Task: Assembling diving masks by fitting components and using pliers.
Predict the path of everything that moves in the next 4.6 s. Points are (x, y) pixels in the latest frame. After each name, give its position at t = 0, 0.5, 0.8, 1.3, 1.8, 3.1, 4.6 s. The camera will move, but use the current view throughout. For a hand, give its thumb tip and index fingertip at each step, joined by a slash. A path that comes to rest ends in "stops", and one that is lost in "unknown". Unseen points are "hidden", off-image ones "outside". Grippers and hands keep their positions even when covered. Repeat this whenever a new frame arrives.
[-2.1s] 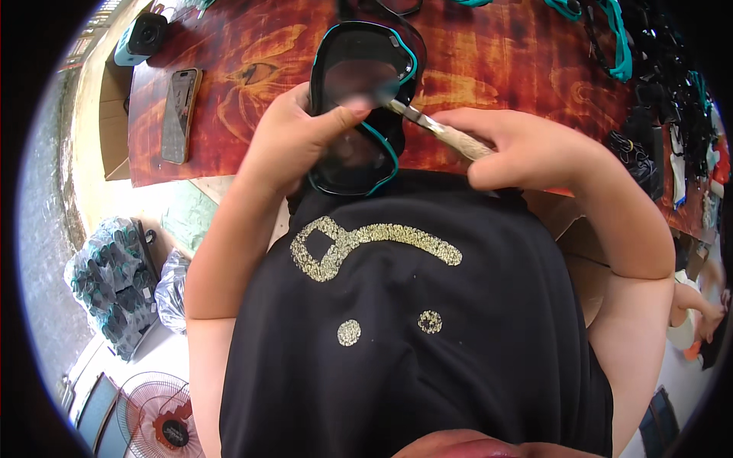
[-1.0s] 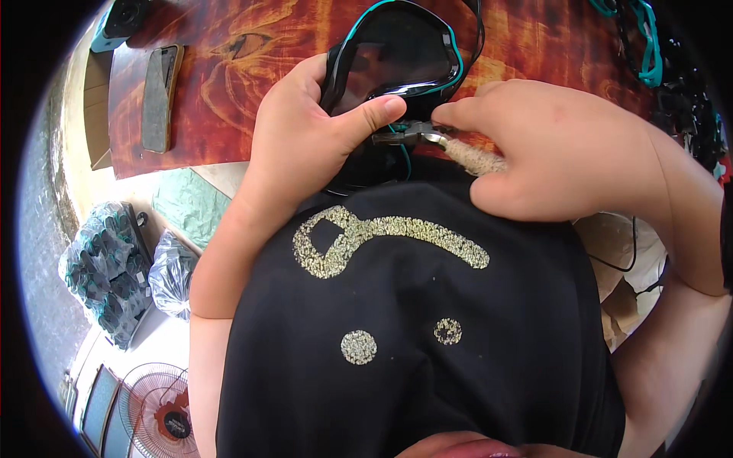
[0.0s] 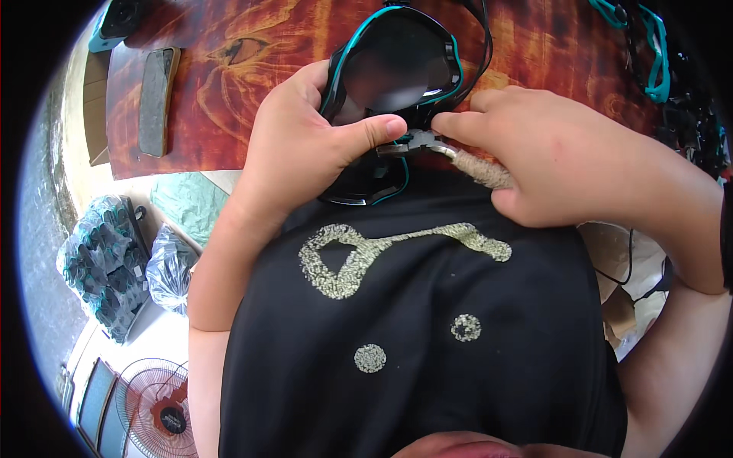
black and teal diving mask: (384, 105) (378, 102) (377, 102) (363, 113) (437, 105) (421, 39) (394, 31)
pliers with twine-wrapped handles: (447, 150) (443, 147) (444, 152) (522, 164) (643, 146) (615, 112) (457, 100)
left hand: (404, 126)/(378, 87) (399, 118)/(373, 79) (395, 116)/(369, 85) (381, 133)/(353, 95) (394, 88)/(440, 11) (366, 82)/(377, 16) (361, 71)/(355, 37)
right hand: (505, 182)/(452, 127) (487, 179)/(451, 131) (509, 191)/(458, 128) (552, 193)/(523, 138) (464, 153)/(483, 88) (599, 131)/(614, 134) (504, 129)/(487, 145)

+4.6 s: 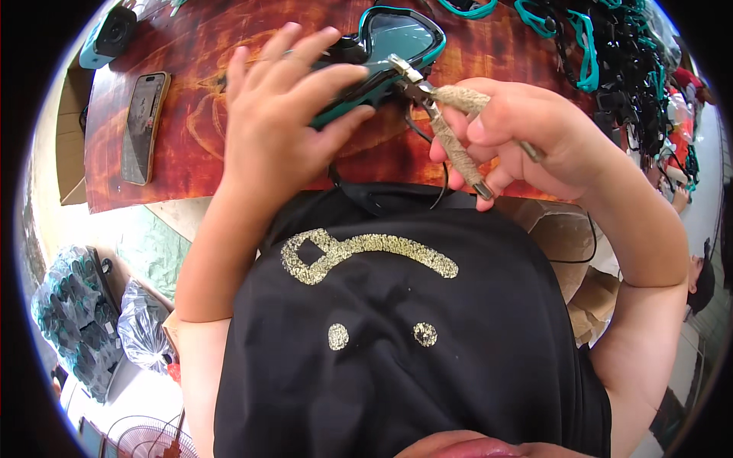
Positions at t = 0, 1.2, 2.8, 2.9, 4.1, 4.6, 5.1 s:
black and teal diving mask: (372, 63) (346, 80) (433, 162) (431, 165) (438, 153) (411, 33) (443, 160)
pliers with twine-wrapped handles: (438, 105) (581, 145) (544, 123) (541, 126) (507, 149) (571, 115) (571, 115)
left hand: (344, 98)/(342, 68) (215, 58)/(229, 14) (433, 155)/(429, 138) (429, 156)/(425, 139) (438, 146)/(431, 122) outside (411, 200)/(443, 86)
right hand: (470, 124)/(456, 142) (387, 117)/(381, 49) (531, 154)/(546, 145) (539, 158)/(547, 147) (522, 170)/(501, 128) (504, 116)/(478, 82) (495, 90)/(445, 101)

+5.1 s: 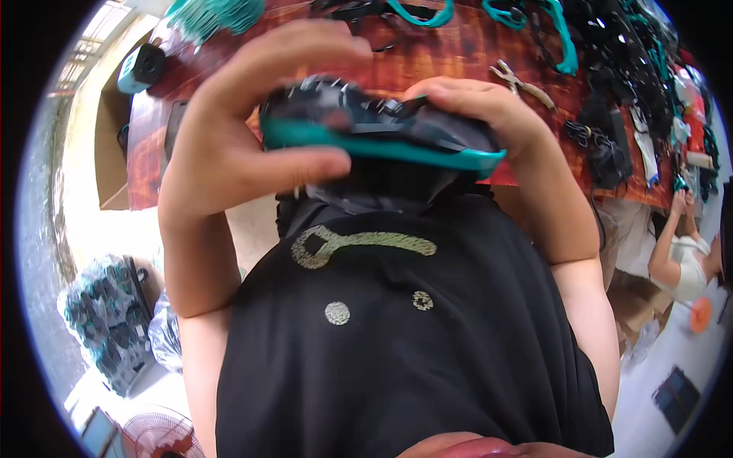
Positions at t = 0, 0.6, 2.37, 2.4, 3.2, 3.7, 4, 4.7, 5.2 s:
black and teal diving mask: (381, 140) (325, 38) (345, 66) (344, 66) (373, 104) (396, 89) (376, 125) (389, 108) (364, 113)
pliers with twine-wrapped handles: (518, 85) (507, 90) (511, 99) (520, 98) (538, 98) stops
left hand: (334, 161)/(344, 82) (292, 89)/(293, 54) (326, 98)/(320, 57) (325, 101)/(320, 60) (345, 141)/(304, 73) (359, 157)/(373, 68) (286, 171)/(290, 76) (235, 122)/(235, 61) (319, 128)/(324, 62)
right hand: (431, 79)/(398, 99) (520, 115)/(518, 114) (499, 136)/(510, 103) (508, 129)/(518, 101) (408, 120)/(398, 85) (429, 56)/(377, 65) (443, 108)/(366, 105) (424, 89)/(362, 101) (421, 106)/(352, 114)

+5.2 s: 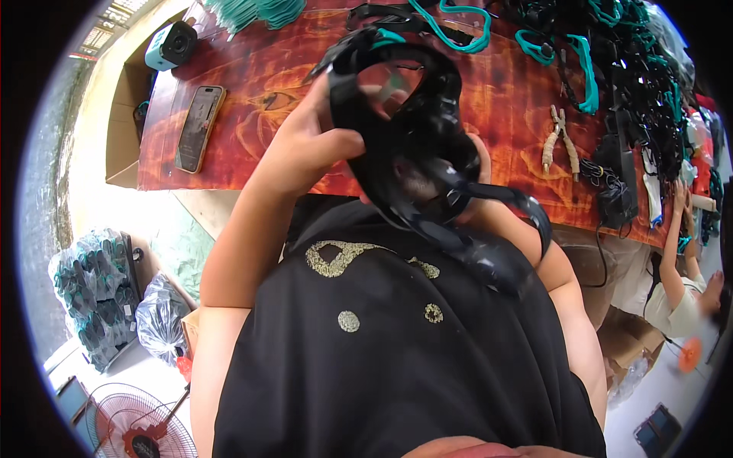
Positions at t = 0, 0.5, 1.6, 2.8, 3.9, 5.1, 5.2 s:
black and teal diving mask: (401, 128) (378, 141) (347, 168) (359, 166) (410, 182) (539, 180) (543, 184)
left hand: (357, 136)/(368, 70) (374, 104)/(359, 66) (361, 145)/(325, 91) (366, 139)/(337, 79) (366, 205)/(367, 139) (513, 254)/(519, 109) (502, 251)/(538, 123)
right hand: (455, 131)/(387, 128) (420, 180)/(373, 135) (393, 211)/(359, 159) (378, 236)/(357, 180) (474, 223)/(502, 99) (548, 226)/(579, 154) (543, 223)/(593, 162)

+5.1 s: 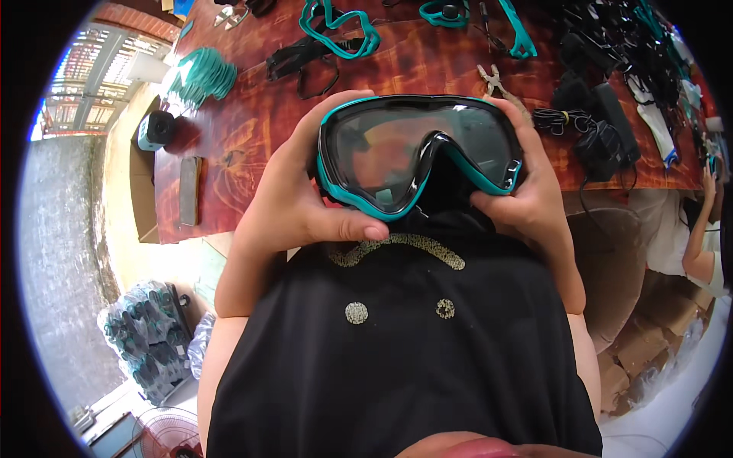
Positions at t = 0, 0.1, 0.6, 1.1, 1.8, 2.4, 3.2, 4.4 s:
black and teal diving mask: (418, 155) (421, 158) (404, 225) (327, 240) (594, 288) hidden hidden hidden
left hand: (381, 244)/(357, 97) (378, 243)/(364, 102) (346, 260)/(366, 270) (306, 277)/(280, 265) (324, 118)/(331, 104) (341, 123)/(346, 115) (374, 159)/(382, 146) outside
right hand: (470, 200)/(490, 102) (468, 198)/(505, 104) (438, 210)/(501, 169) (377, 220)/(380, 173) (600, 293)/(607, 293) (572, 287)/(580, 286) (433, 154)/(427, 147) (418, 160)/(414, 155)

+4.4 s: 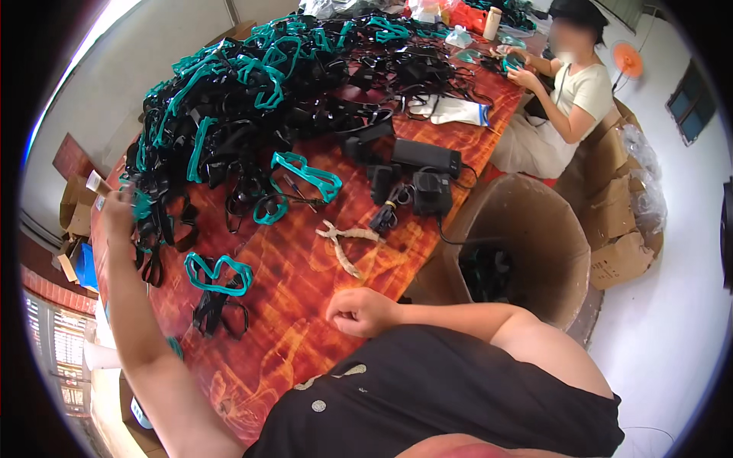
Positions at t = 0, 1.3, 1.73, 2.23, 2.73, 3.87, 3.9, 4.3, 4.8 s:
teal mask frame with black strap: (143, 206) (273, 352) (271, 316) (271, 326) (265, 329) (224, 317) (227, 319) (231, 321) (243, 326)
black rubber mask skirt: hidden hidden hidden hidden (336, 91) (317, 329) (323, 329) (301, 334) (307, 346)
left hand: (124, 190)/(120, 202) (281, 423)/(260, 387) (264, 369)/(242, 335) (241, 360)/(234, 337) (238, 359)/(234, 345) (207, 359)/(208, 343) (208, 358)/(210, 343) (209, 360)/(211, 343) (217, 360)/(219, 341)
right hand: (336, 323)/(331, 322) (329, 303)/(297, 279) (295, 308)/(283, 276) (313, 107)/(324, 97) (329, 64)/(351, 56) (328, 326)/(325, 291) (330, 325)/(326, 289) (320, 309)/(301, 297) (315, 356)/(301, 331)

